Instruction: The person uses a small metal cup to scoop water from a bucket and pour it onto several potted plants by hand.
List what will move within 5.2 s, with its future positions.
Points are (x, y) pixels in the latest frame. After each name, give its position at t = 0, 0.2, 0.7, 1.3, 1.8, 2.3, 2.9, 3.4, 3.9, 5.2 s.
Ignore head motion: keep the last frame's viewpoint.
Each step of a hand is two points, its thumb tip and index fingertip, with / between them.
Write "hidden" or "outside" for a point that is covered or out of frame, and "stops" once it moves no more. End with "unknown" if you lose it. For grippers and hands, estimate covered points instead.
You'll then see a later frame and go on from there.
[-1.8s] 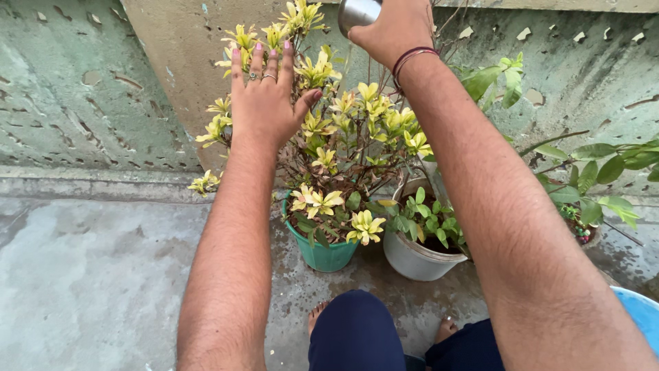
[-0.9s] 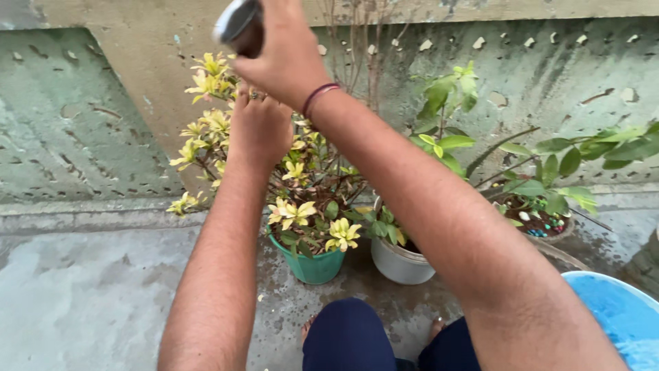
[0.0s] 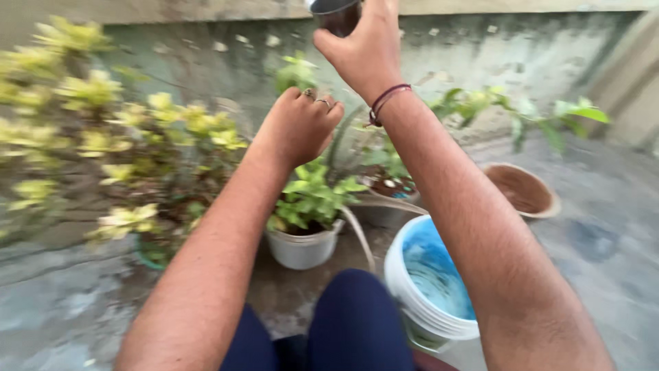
small metal cup: (336, 13) (440, 62) (483, 193) (454, 257) (448, 257) (448, 256) (448, 257) (448, 257) (430, 266) (429, 293)
left hand: (325, 130)/(334, 106) (393, 153)/(408, 132) (445, 241)/(451, 236) (315, 291)/(307, 274) outside/(272, 340) outside/(270, 340) outside outside (312, 292)/(310, 272) (446, 271)/(446, 254)
right hand: (325, 29)/(350, 1) (426, 76)/(464, 36) (470, 201)/(498, 180) (447, 264)/(465, 246) (441, 263)/(456, 247) (442, 264)/(457, 247) (441, 264)/(456, 247) (441, 264)/(456, 248) (429, 278)/(435, 266) (438, 292)/(438, 284)

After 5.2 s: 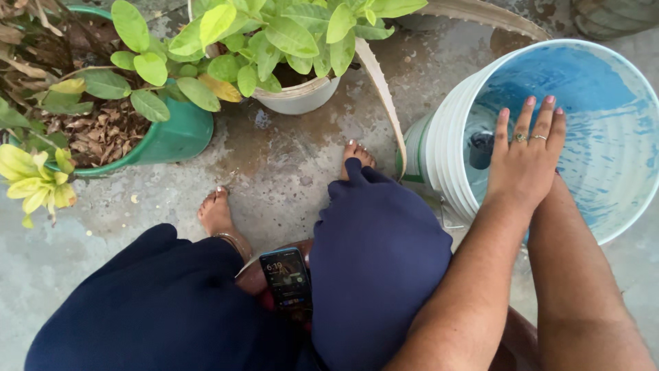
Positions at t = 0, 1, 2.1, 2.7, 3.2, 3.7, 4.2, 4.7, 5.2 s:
small metal cup: (481, 150) hidden hidden hidden hidden hidden (507, 134) (506, 133) (512, 139)
left hand: (547, 146)/(558, 111) (545, 156)/(554, 108) (543, 154)/(548, 105) (541, 153)/(548, 104) (540, 152)/(544, 104) (539, 152)/(544, 106) (538, 155)/(543, 107) (508, 157)/(537, 107) (512, 158)/(536, 109)
right hand: (497, 150)/(500, 137) (502, 150)/(502, 138) (500, 147)/(501, 141) (500, 149)/(502, 146) (499, 148)/(502, 148) (498, 149)/(501, 151) (509, 148)/(511, 154) (508, 149)/(508, 154) (511, 155)/(508, 157)

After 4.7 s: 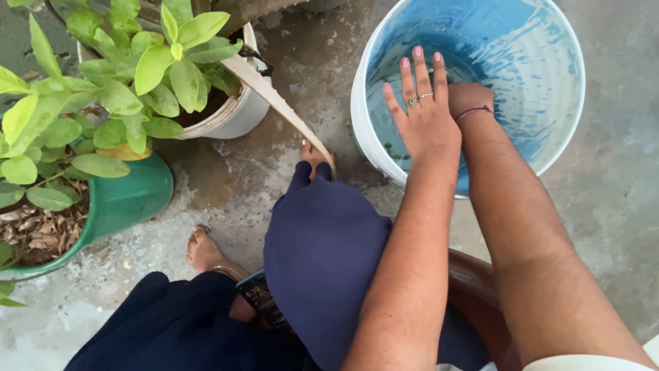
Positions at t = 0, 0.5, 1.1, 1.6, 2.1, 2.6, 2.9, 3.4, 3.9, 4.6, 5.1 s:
small metal cup: (437, 82) (443, 87) (441, 87) (438, 99) (437, 112) (433, 121) (433, 118) (432, 107) (484, 69) outside hidden
left hand: (428, 115)/(434, 55) (433, 114)/(435, 58) (432, 119)/(431, 61) (433, 119)/(432, 63) (427, 123)/(428, 65) (430, 124)/(428, 71) (427, 124)/(428, 70) (432, 118)/(428, 70) (451, 120)/(456, 60) unknown
right hand: (443, 98)/(447, 102) (447, 104)/(447, 105) (454, 107)/(449, 106) (445, 105)/(445, 108) (440, 116)/(437, 114) (436, 124)/(440, 119) (435, 125)/(439, 121) (429, 112)/(427, 112) (474, 91)/(489, 83) outside unknown

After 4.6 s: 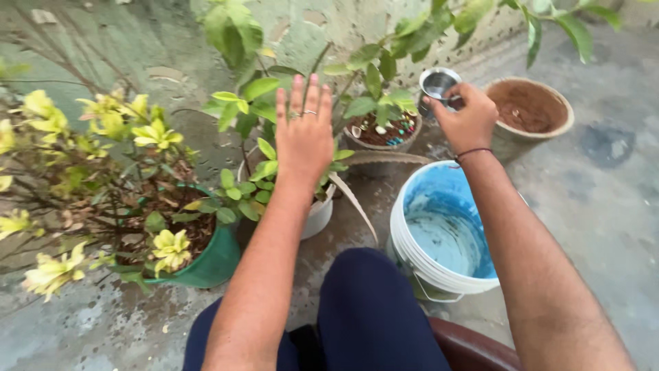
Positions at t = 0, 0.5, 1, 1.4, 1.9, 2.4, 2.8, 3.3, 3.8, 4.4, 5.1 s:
small metal cup: (440, 89) (300, 43) (266, 53) (286, 66) (310, 78) (318, 72) (317, 72) (311, 76) (308, 78) (306, 83) (301, 79)
left hand: (322, 120)/(322, 84) (242, 112)/(223, 71) (235, 110)/(206, 82) (238, 123)/(209, 96) (285, 126)/(270, 91) (293, 150)/(278, 114) (269, 150)/(247, 122) (265, 154)/(242, 127) (264, 156)/(242, 130) (264, 157)/(242, 131) (260, 157)/(237, 132)
right hand: (426, 99)/(448, 98) (286, 49)/(314, 48) (248, 61)/(275, 43) (268, 80)/(300, 47) (292, 91)/(323, 58) (302, 88)/(334, 48) (301, 89)/(332, 57) (297, 92)/(324, 63) (294, 95)/(322, 66) (293, 99)/(320, 69) (290, 95)/(313, 62)

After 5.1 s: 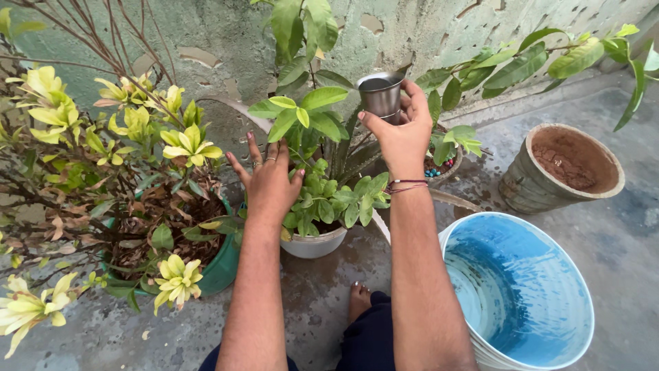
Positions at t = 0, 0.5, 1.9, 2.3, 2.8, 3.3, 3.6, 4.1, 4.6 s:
small metal cup: (381, 97) (374, 111) (350, 147) (340, 138) (342, 139) (344, 136) (342, 141) (339, 141) (350, 137)
left hand: (301, 175)/(280, 140) (292, 156)/(281, 141) (260, 133)/(252, 116) (262, 132)/(253, 115) (304, 138)/(302, 115) (311, 150)/(328, 131) (305, 156)/(328, 130) (308, 156)/(328, 140) (296, 152)/(319, 131)
right hand: (363, 115)/(399, 79) (352, 133)/(386, 93) (339, 164)/(364, 134) (325, 157)/(350, 126) (326, 157)/(351, 126) (329, 154)/(350, 124) (330, 158)/(349, 127) (329, 159)/(345, 128) (338, 156)/(360, 122)

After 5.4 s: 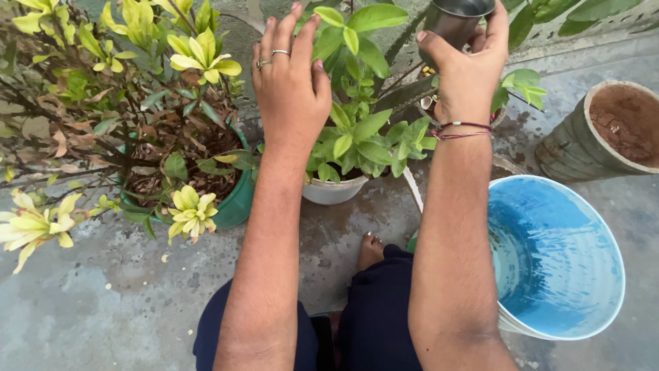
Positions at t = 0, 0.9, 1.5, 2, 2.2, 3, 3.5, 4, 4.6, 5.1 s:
small metal cup: (457, 16) (459, 10) (452, 13) (455, 7) outside outside outside outside outside outside
left hand: (312, 67)/(312, 20) (291, 67)/(284, 53) (292, 69)/(278, 52) (305, 60)/(299, 36) (306, 48)/(307, 17) (7, 28)/outside outside (10, 2)/outside outside outside
right hand: (423, 36)/outside (426, 29)/outside (424, 35)/outside (426, 20)/outside (423, 11)/outside (145, 53)/outside outside outside outside outside

